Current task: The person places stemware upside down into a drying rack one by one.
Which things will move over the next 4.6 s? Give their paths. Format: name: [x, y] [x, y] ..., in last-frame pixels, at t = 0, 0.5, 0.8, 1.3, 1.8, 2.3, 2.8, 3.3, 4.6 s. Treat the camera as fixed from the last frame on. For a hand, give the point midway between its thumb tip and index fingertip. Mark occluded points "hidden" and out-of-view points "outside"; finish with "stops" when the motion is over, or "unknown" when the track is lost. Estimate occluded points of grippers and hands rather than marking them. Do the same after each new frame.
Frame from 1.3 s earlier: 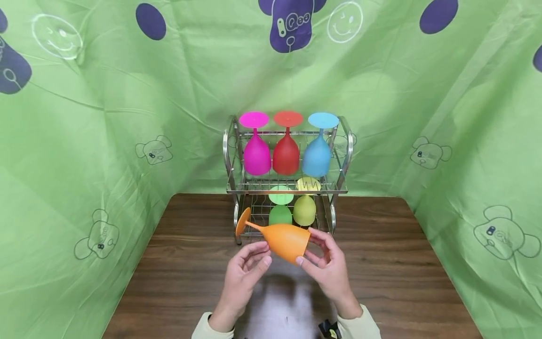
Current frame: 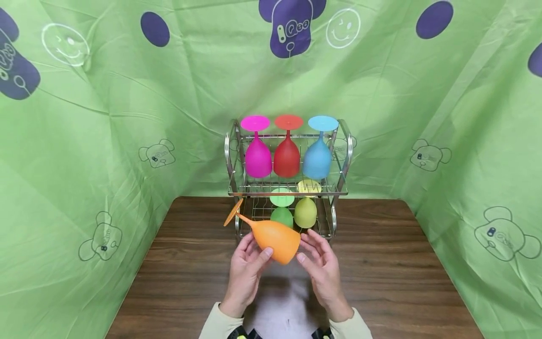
orange plastic wine glass: [275, 240] [259, 232] [256, 232] [254, 223] [256, 220] [259, 217] stops
left hand: [264, 242] [253, 235] [252, 233] [251, 224] [253, 221] stops
right hand: [303, 245] [324, 231] [333, 226] stops

